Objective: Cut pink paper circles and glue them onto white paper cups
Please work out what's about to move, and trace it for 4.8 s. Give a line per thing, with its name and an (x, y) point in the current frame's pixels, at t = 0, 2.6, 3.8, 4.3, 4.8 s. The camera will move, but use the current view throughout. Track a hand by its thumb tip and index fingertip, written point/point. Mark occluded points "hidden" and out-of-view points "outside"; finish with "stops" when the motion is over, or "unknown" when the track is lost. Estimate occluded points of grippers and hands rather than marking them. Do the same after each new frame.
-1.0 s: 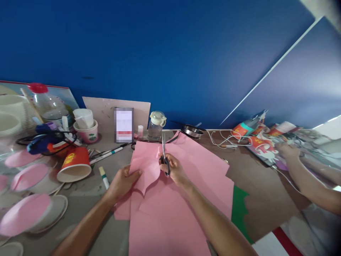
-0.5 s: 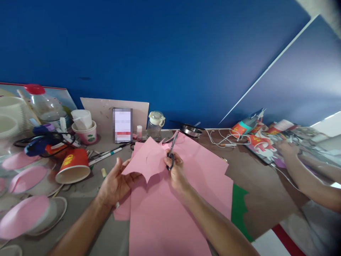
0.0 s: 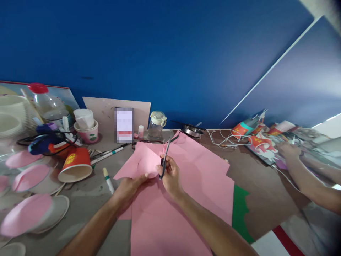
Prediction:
black-handled scissors: (165, 158) (152, 167) stops
pink paper piece with traced circle: (142, 162) (131, 158) hidden (127, 156) (127, 156)
left hand: (149, 174)/(149, 180) (139, 164)/(138, 167) unknown
right hand: (157, 166)/(160, 157) (154, 176)/(149, 169) (155, 176)/(149, 173) stops

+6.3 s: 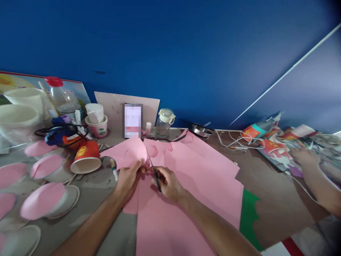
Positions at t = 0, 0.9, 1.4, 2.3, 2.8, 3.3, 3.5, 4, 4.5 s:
left hand: (149, 163)/(145, 169) (146, 160)/(146, 174) (146, 160)/(146, 174) (144, 159)/(143, 171) (144, 160)/(143, 172) (146, 161)/(144, 177) (146, 162)/(144, 177) (146, 162)/(143, 177) (145, 161)/(145, 170)

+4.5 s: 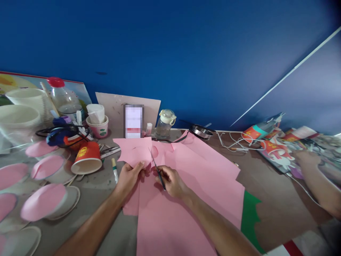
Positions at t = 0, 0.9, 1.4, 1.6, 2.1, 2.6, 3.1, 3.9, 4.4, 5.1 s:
left hand: (145, 162)/(146, 171) (144, 159)/(142, 169) (142, 159)/(141, 167) (142, 159)/(141, 167) (142, 159)/(140, 167) (143, 159)/(141, 168) (145, 160)/(144, 168) (145, 160)/(144, 168) (142, 158)/(140, 163) (146, 161)/(144, 166)

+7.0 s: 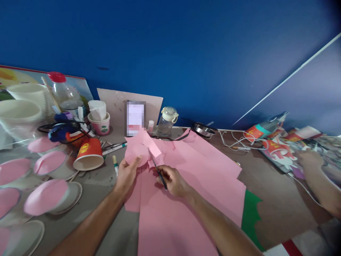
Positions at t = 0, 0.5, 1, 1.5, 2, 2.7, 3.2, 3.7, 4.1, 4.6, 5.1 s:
left hand: (143, 155)/(142, 156) (147, 157)/(146, 159) (148, 159)/(146, 161) (148, 159)/(146, 163) (150, 160)/(147, 164) (149, 159)/(146, 164) (148, 159)/(146, 163) (147, 159)/(146, 161) (152, 162)/(150, 162) (150, 160)/(148, 165) (150, 160)/(149, 164)

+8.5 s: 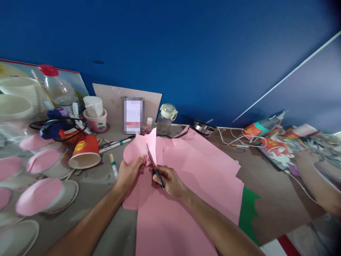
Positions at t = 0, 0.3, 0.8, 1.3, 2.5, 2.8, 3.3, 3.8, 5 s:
right hand: (151, 176)/(151, 178) (154, 174)/(151, 172) (156, 174)/(148, 163) (157, 174)/(148, 160) (152, 175)/(150, 171) stops

